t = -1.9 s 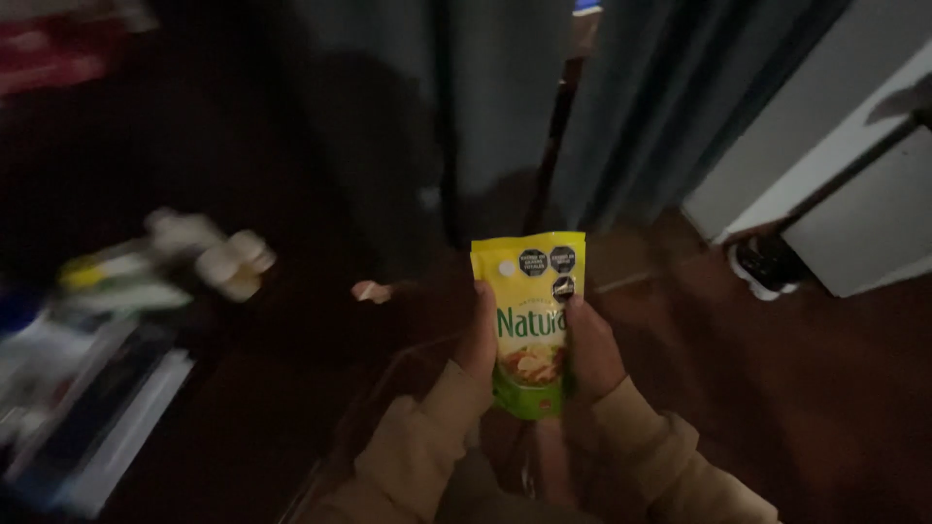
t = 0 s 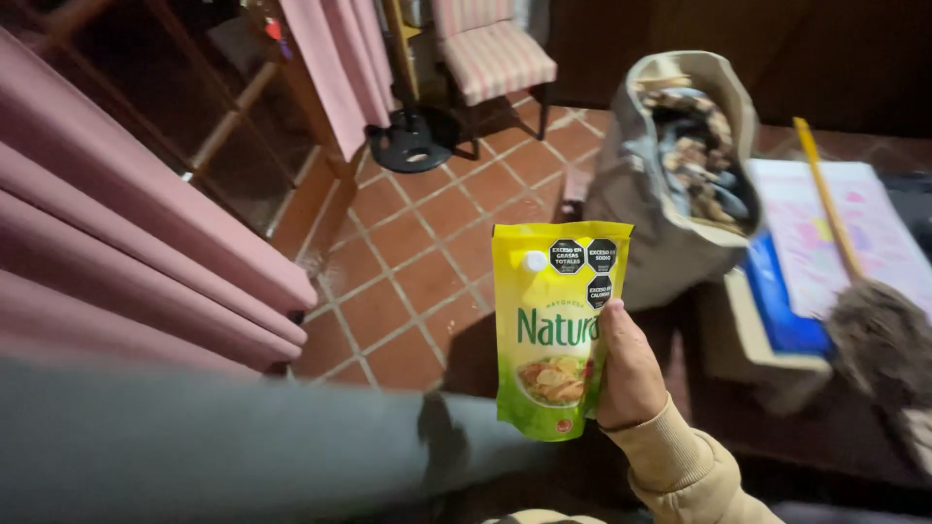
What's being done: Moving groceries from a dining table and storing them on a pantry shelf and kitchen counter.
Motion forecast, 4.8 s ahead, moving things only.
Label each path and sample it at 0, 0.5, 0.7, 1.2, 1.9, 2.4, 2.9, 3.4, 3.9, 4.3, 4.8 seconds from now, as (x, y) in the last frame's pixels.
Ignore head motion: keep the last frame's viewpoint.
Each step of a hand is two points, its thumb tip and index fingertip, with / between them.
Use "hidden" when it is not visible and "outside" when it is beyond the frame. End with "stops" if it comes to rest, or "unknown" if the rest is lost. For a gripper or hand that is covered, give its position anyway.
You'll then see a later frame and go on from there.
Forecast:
yellow Natura mayonnaise pouch: (556, 329) (529, 349) (530, 343) (505, 318) (540, 334) (544, 368) (542, 348) (535, 374) (480, 427) (396, 455) (354, 340)
pink striped chair: (488, 41) (488, 41) (488, 41) (488, 41) (488, 41) (488, 41) (488, 41) (488, 41) (488, 41) (565, 461) (638, 476)
right hand: (608, 309)/(568, 294) (580, 320)/(544, 308) (582, 320)/(547, 311) (557, 289)/(522, 287) (599, 311)/(558, 303) (569, 371)/(556, 338) (551, 358)/(537, 326) (544, 384)/(529, 354) (533, 328)/(523, 296) (563, 343)/(563, 302) (732, 377)/(721, 335)

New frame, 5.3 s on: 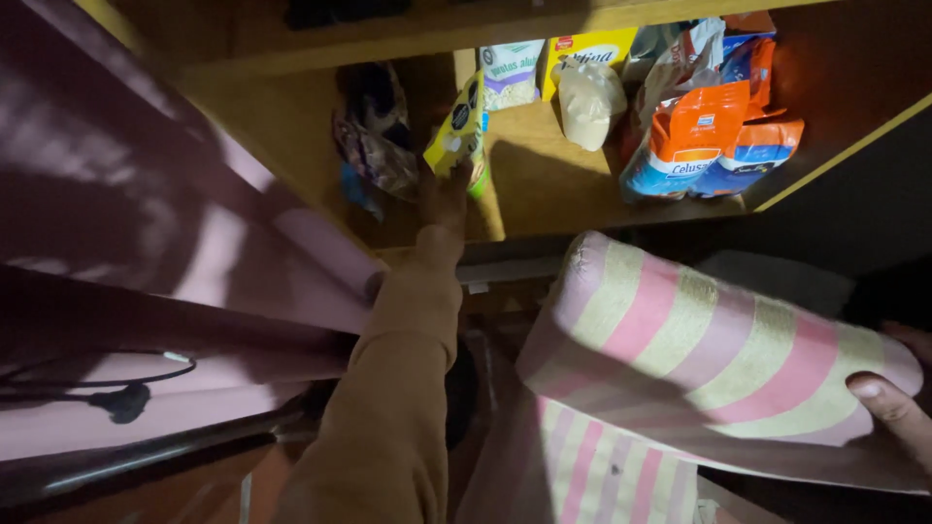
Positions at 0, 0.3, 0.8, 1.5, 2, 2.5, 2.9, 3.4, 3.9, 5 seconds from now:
yellow Natura mayonnaise pouch: (460, 138) (466, 139) (492, 125) hidden hidden hidden hidden hidden hidden hidden
pink striped chair: (670, 408) (668, 399) (653, 345) outside hidden hidden hidden hidden hidden hidden
left hand: (465, 165)/(451, 152) (459, 170)/(429, 143) (506, 361)/(483, 337) outside unknown
right hand: (854, 387)/(887, 331) (848, 383)/(850, 350) (790, 290)/(824, 251) outside unknown

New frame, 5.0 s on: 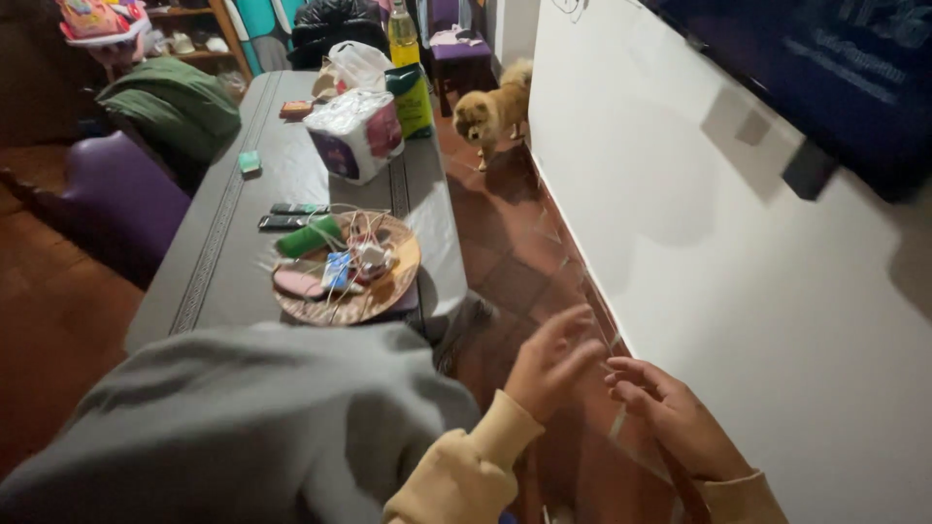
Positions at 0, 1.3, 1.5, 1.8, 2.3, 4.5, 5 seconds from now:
green and yellow yerba mate bag: (411, 102) (411, 102) (411, 102) (411, 102) (416, 106) (695, 399) outside
left hand: (594, 350)/(587, 313) (424, 57)/(422, 60) (405, 33)/(403, 39) (393, 41)/(388, 49) (391, 44)/(391, 46) (855, 241)/(844, 283) outside
right hand: (619, 390)/(605, 365) (460, 53)/(454, 60) (446, 42)/(441, 48) (424, 42)/(424, 56) (416, 43)/(418, 46) (725, 341)/(727, 399) outside

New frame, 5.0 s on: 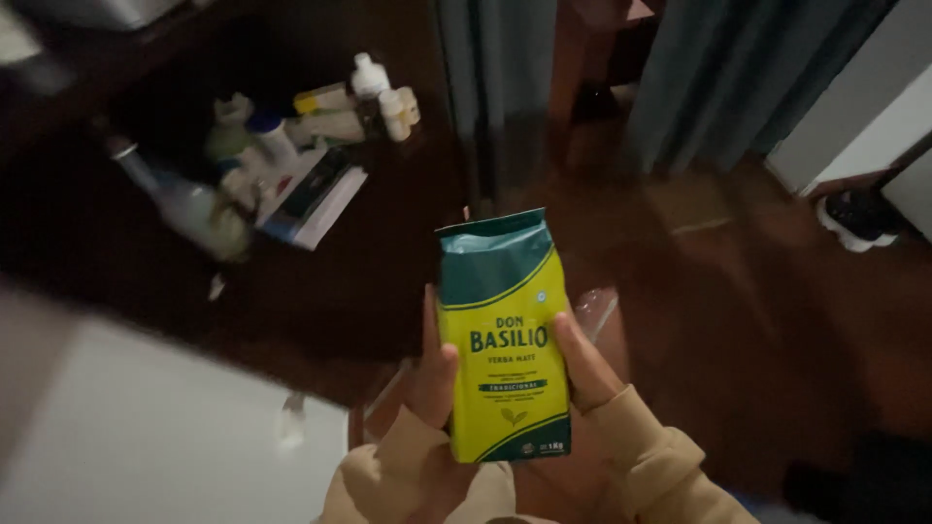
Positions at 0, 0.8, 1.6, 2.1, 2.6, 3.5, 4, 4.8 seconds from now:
green and yellow yerba mate bag: (504, 339) (458, 278) (473, 245) (462, 235) (422, 238) (445, 238) (421, 244) (407, 230)
grey curtain panel: (498, 95) (498, 95) (303, 146) (280, 262) (320, 310) hidden hidden hidden
left hand: (454, 356)/(443, 298) (398, 249)/(404, 227) (394, 207)/(413, 198) (264, 206)/(271, 220) (228, 231)/(221, 237) (404, 229)/(398, 213) (393, 239)/(397, 230) (378, 226)/(366, 206)
right hand: (563, 327)/(539, 308) (458, 254)/(461, 240) (480, 224)/(469, 222) (470, 208)/(468, 206) (422, 204)/(422, 196) (445, 208)/(443, 201) (423, 212)/(420, 202) (413, 193)/(407, 183)

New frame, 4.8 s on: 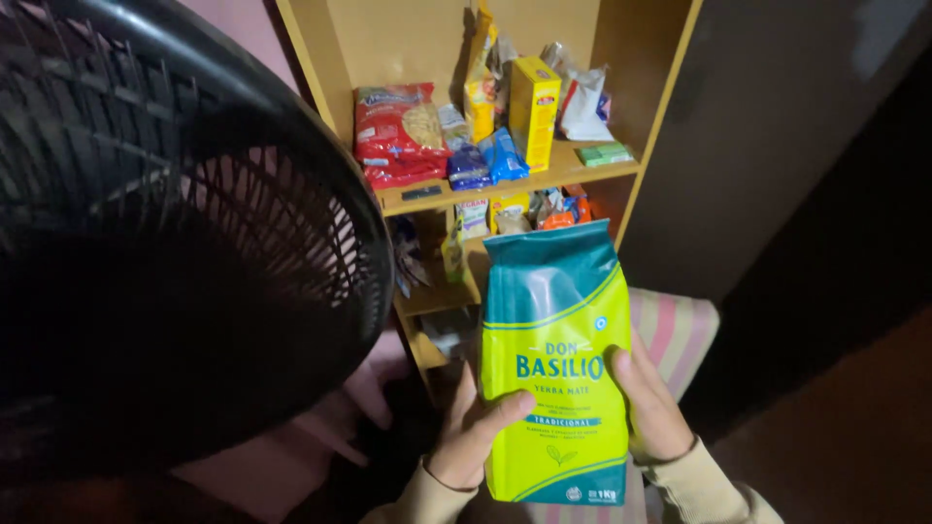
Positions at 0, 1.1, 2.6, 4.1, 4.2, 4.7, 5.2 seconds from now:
green and yellow yerba mate bag: (556, 364) (422, 398) (462, 288) (446, 231) (446, 231) (446, 231) hidden
pink striped chair: (655, 371) (651, 517) outside (615, 361) (615, 361) (615, 361) hidden
left hand: (527, 406)/(514, 338) (419, 464)/(362, 390) (504, 330)/(436, 321) (556, 424)/(528, 377) (538, 401)/(509, 353) (462, 362)/(431, 324) outside
right hand: (615, 355)/(597, 308) (703, 413)/(728, 399) outside (578, 369)/(586, 329) (547, 375)/(550, 335) (476, 350)/(464, 315) (874, 7)/(808, 4)

